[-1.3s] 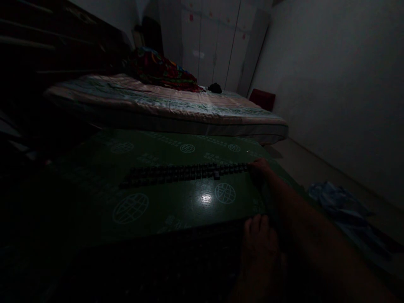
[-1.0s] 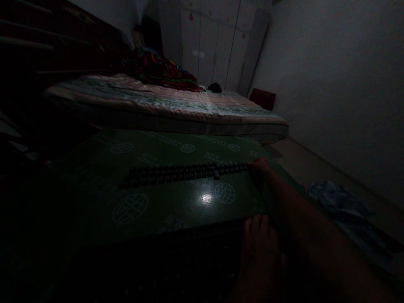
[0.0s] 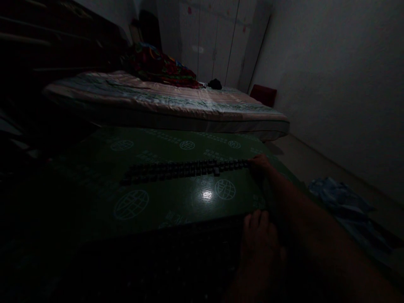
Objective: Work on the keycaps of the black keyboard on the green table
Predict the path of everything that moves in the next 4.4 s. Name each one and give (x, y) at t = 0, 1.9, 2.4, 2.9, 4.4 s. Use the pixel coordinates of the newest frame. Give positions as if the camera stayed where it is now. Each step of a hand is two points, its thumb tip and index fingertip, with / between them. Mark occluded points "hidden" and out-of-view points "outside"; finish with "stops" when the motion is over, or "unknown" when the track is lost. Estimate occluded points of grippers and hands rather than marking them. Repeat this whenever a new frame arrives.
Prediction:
black keycap: (248, 162) (247, 175) stops
left hand: (287, 251)/(276, 230) (80, 268)/(96, 257) (80, 259)/(97, 241) (43, 300)/(77, 275) outside

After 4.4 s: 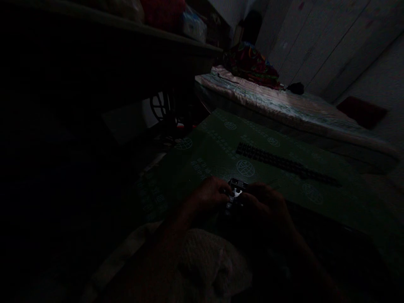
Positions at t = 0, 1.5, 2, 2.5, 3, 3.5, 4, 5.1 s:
thin metal keycap puller: hidden (259, 184) (263, 188) (271, 184) (268, 189) hidden hidden hidden
black keycap: hidden hidden hidden hidden (228, 183) (225, 179) (234, 169) (235, 156)
left hand: (228, 201)/(234, 200) (230, 201)/(231, 202) (231, 202)/(232, 201) (235, 195)/(233, 194) (227, 187)/(227, 185) (225, 183)/(224, 179) (223, 176)/(223, 176) (222, 180)/(223, 183)
right hand: (243, 196)/(243, 196) (241, 192)/(240, 195) (242, 194)/(241, 197) (251, 185)/(248, 188) (252, 187)/(250, 188) (233, 188)/(224, 185) (235, 173)/(233, 171) (239, 158)/(237, 157)

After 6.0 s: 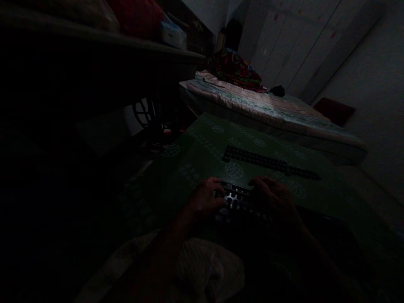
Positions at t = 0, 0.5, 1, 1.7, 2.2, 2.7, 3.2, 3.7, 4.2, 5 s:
thin metal keycap puller: hidden (255, 188) (254, 187) (253, 185) (264, 183) (265, 191) hidden hidden hidden (278, 164)
black keycap: hidden hidden hidden hidden hidden (235, 189) (223, 182) (237, 164) (232, 161) (232, 161)
left hand: (222, 202)/(224, 200) (225, 209)/(227, 202) (229, 210)/(232, 201) (231, 211)/(237, 202) (233, 201)/(237, 199) (233, 199)/(235, 191) (226, 187)/(221, 183) (223, 182)/(218, 182) (220, 183)/(217, 184) (226, 192)/(226, 188)
right hand: (253, 182)/(249, 189) (239, 200)/(235, 200) (232, 201)/(230, 202) (236, 194)/(233, 200) (242, 189)/(238, 195) (246, 190)/(240, 193) (230, 191)/(223, 184) (236, 168)/(235, 166) (234, 165)/(232, 161) (260, 154)/(252, 163)

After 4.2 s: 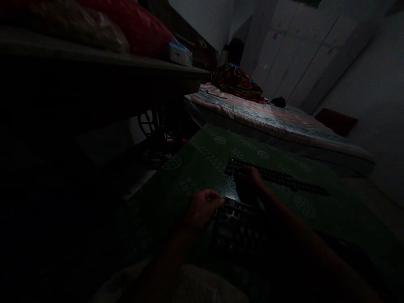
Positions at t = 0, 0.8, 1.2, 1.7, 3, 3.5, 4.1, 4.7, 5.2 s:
thin metal keycap puller: hidden (286, 180) (284, 212) hidden (279, 208) (274, 215) hidden hidden hidden
black keycap: hidden hidden hidden hidden hidden (243, 210) (241, 203) (242, 175) (242, 176)
left hand: (224, 201)/(221, 202) (230, 211)/(231, 206) (238, 230)/(242, 222) (241, 231)/(242, 227) (243, 220)/(248, 218) (246, 215)/(242, 208) (243, 211)/(237, 200) (235, 203)/(231, 199) (235, 203)/(231, 199)
right hand: (238, 177)/(235, 173) (266, 170)/(257, 177) (258, 219)/(253, 218) (241, 224)/(243, 226) (255, 213)/(250, 215) (260, 210)/(253, 208) (243, 215)/(235, 207) (245, 179)/(241, 177) (244, 177)/(242, 175)

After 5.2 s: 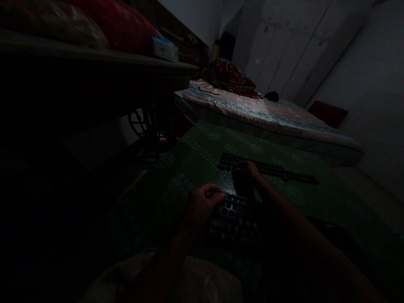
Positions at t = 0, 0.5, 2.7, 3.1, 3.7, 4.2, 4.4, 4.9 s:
black keycap: hidden hidden hidden hidden (240, 203) (245, 174) (241, 171) (239, 171)
left hand: (225, 195)/(222, 192) (235, 214)/(239, 210) unknown

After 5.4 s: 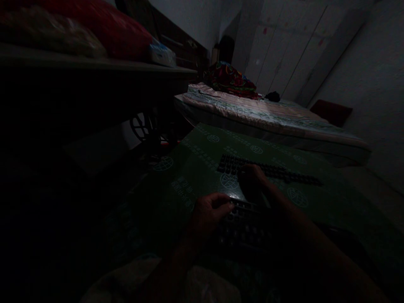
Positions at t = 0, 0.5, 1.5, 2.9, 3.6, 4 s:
thin metal keycap puller: hidden hidden (268, 199) (266, 200) (275, 212) hidden
black keycap: hidden hidden hidden hidden (248, 209) (238, 205)
left hand: (233, 205)/(231, 201) (233, 205)/(231, 201) (241, 227)/(250, 220) (243, 228)/(250, 217) (247, 220)/(250, 209) (239, 210)/(232, 203)
right hand: (243, 175)/(238, 173) (243, 170)/(243, 171) (253, 218)/(249, 215) (253, 213)/(250, 217) (255, 214)/(252, 214) (246, 213)/(234, 203)

